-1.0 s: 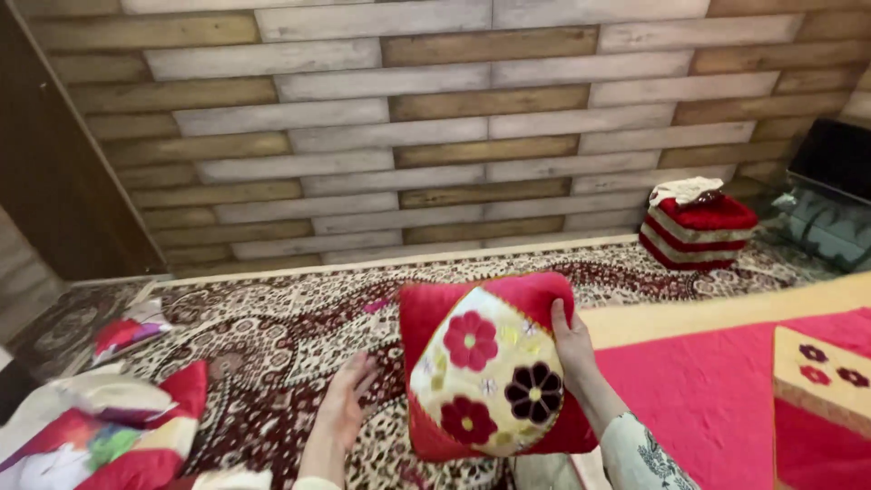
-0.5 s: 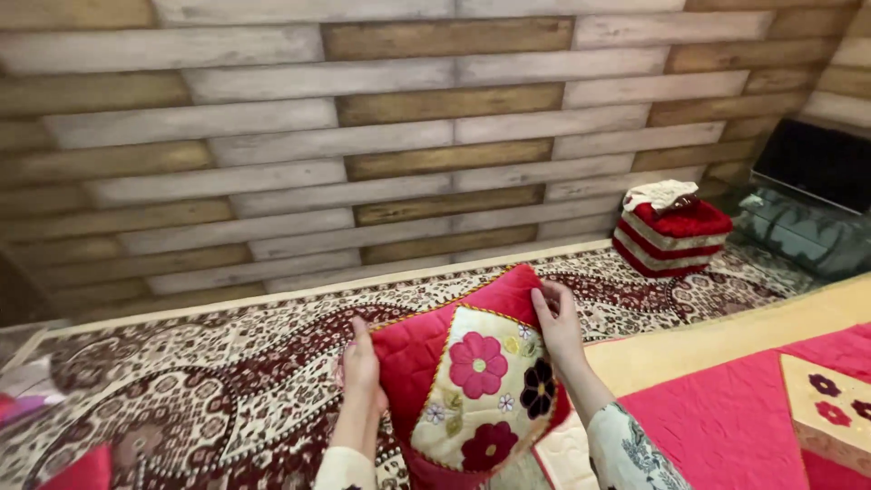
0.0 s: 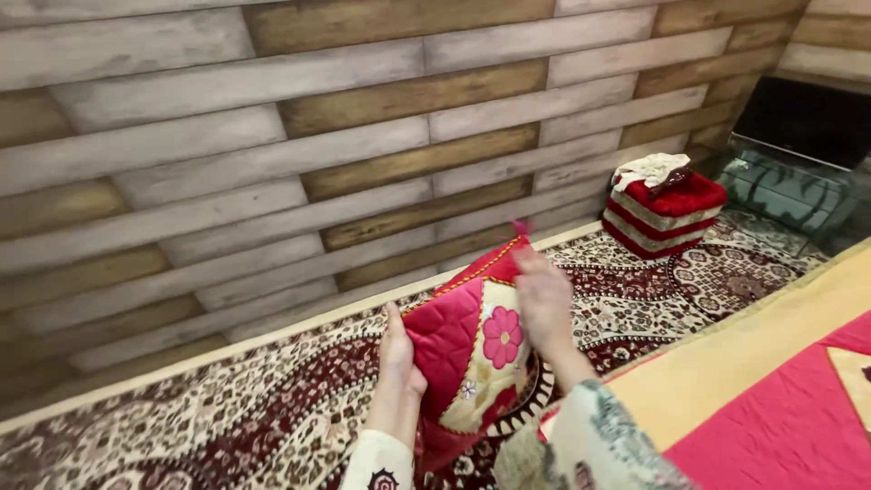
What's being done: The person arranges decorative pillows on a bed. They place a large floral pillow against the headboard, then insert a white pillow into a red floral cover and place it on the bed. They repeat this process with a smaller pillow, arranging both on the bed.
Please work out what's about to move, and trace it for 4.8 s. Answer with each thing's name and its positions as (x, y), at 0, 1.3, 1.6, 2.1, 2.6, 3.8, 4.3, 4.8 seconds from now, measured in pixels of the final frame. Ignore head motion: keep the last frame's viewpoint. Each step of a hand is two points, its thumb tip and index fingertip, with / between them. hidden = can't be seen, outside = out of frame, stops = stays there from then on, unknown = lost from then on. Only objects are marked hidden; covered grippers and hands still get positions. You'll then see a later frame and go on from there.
small red floral cushion: (471, 348) (610, 176) (669, 187) (764, 170) (869, 162) outside outside outside
left hand: (393, 294)/(426, 315) (573, 119)/(574, 118) (650, 127)/(644, 130) (759, 111)/(754, 115) (846, 84)/(846, 90) outside outside outside
right hand: (515, 285)/(508, 267) (656, 114)/(647, 119) (733, 117)/(736, 125) (833, 142)/(851, 145) outside outside outside outside

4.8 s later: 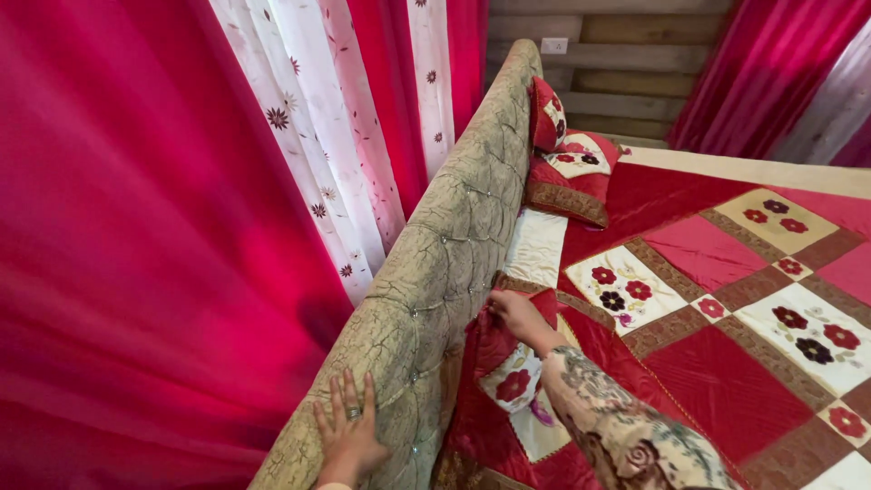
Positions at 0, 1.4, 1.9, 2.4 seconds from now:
small red floral cushion: (506, 358) (487, 344) (497, 349) (497, 349)
left hand: (373, 458)/(365, 373) (379, 451)/(366, 372) (428, 382)/(426, 345) (804, 471)/(792, 431)
right hand: (494, 311)/(489, 309) (495, 318)/(489, 304) (703, 355)/(693, 339) outside

